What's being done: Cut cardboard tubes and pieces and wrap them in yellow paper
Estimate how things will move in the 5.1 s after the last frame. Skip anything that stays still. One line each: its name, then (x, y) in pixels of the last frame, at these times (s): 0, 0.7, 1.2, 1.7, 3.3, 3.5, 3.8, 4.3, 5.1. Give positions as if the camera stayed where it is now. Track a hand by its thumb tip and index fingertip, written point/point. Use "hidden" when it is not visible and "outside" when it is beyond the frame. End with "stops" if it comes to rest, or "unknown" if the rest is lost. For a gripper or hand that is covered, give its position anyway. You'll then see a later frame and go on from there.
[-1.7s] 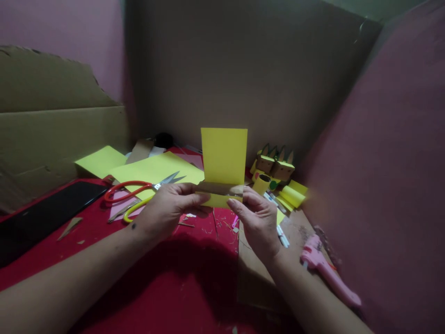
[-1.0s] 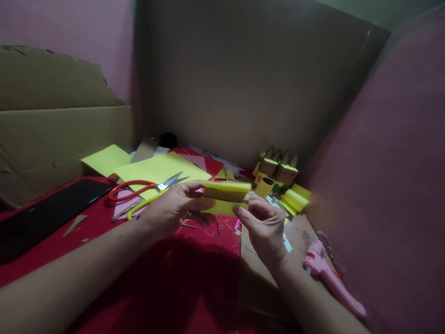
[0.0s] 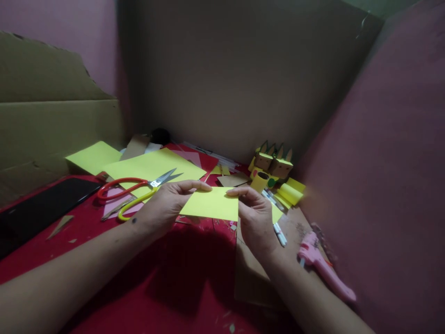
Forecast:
yellow paper wrapper sheet: (211, 203) (218, 202) (221, 201) (222, 200) (215, 196) stops
left hand: (214, 205)/(212, 191) (212, 199)/(212, 192) (213, 205)/(215, 189) (213, 203)/(215, 190) (207, 197)/(205, 190) (213, 198)/(209, 192) (215, 201)/(213, 192) (213, 202)/(209, 198) (211, 198)/(206, 200)
right hand: (226, 201)/(230, 195) (226, 200)/(231, 193) (230, 199)/(234, 191) (228, 198)/(234, 191) (228, 200)/(230, 182) (232, 196)/(230, 187) (233, 197)/(230, 190) stops

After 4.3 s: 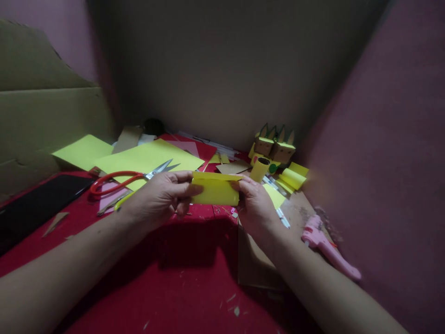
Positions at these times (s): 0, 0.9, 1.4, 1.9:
left hand: (208, 190)/(205, 186) (207, 186)/(202, 188) stops
right hand: (232, 186)/(231, 180) (228, 183)/(229, 180) (224, 187)/(225, 178) (218, 191)/(224, 180)

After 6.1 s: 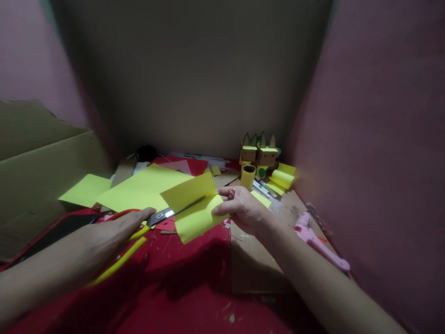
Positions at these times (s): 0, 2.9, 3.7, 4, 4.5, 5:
yellow paper wrapper sheet: (198, 212) (191, 217) (210, 218) (208, 223) stops
scissors with red and yellow handles: hidden (140, 185) (136, 200) stops
right hand: (212, 216)/(208, 203) (202, 217)/(199, 204) (217, 226)/(219, 208) (218, 219)/(221, 218) (215, 225)/(223, 216) (216, 219)/(219, 216)

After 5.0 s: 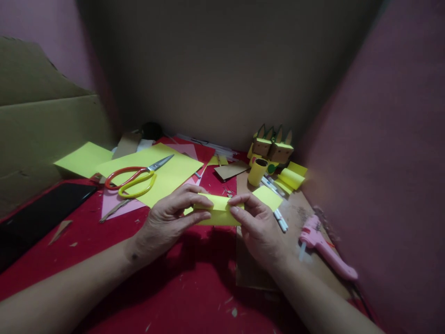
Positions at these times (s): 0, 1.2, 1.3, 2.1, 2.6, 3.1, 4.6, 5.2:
yellow paper wrapper sheet: (218, 211) (216, 205) (217, 206) (216, 204) (213, 204) (213, 202) (218, 228) (215, 226)
left hand: (208, 212)/(213, 209) (205, 202)/(204, 213) (205, 202)/(201, 215) unknown
right hand: (229, 207)/(231, 205) (230, 212)/(227, 210) (229, 211)/(227, 200) (239, 207)/(238, 196) (233, 208)/(231, 205) (233, 208)/(229, 204) (213, 237)/(214, 221) (216, 230)/(217, 212)

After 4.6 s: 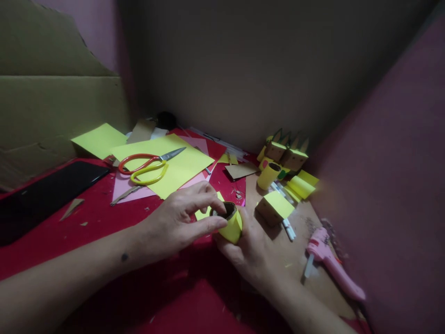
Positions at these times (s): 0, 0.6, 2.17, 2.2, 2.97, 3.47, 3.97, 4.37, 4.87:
yellow paper wrapper sheet: (231, 227) (226, 224) (223, 202) (223, 202) (222, 207) stops
brown cardboard tube: (227, 211) (222, 209) hidden hidden (243, 220) hidden hidden hidden hidden
left hand: (223, 216)/(225, 219) (221, 217)/(217, 231) (215, 190)/(211, 205) (215, 190)/(211, 205) (214, 195)/(206, 202) (220, 196)/(211, 210) stops
right hand: (223, 235)/(224, 219) (225, 229)/(228, 210) (233, 219)/(238, 194) (232, 219)/(238, 195) (225, 227)/(235, 202) (237, 212)/(238, 202) (239, 212)/(240, 206) (239, 215)/(242, 208) (239, 214)/(243, 214)

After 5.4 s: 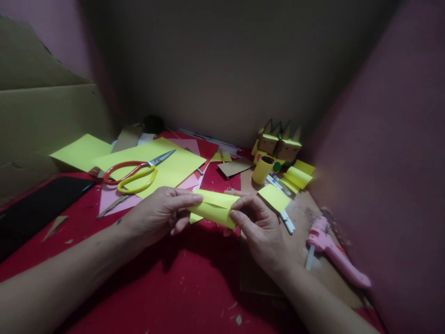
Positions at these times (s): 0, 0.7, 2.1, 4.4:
left hand: (208, 197)/(203, 213) (204, 191)/(197, 205) (208, 197)/(197, 220) (213, 211)/(214, 210)
right hand: (230, 211)/(236, 216) (233, 211)/(238, 207) (234, 209)/(230, 204) (231, 207)/(233, 194)

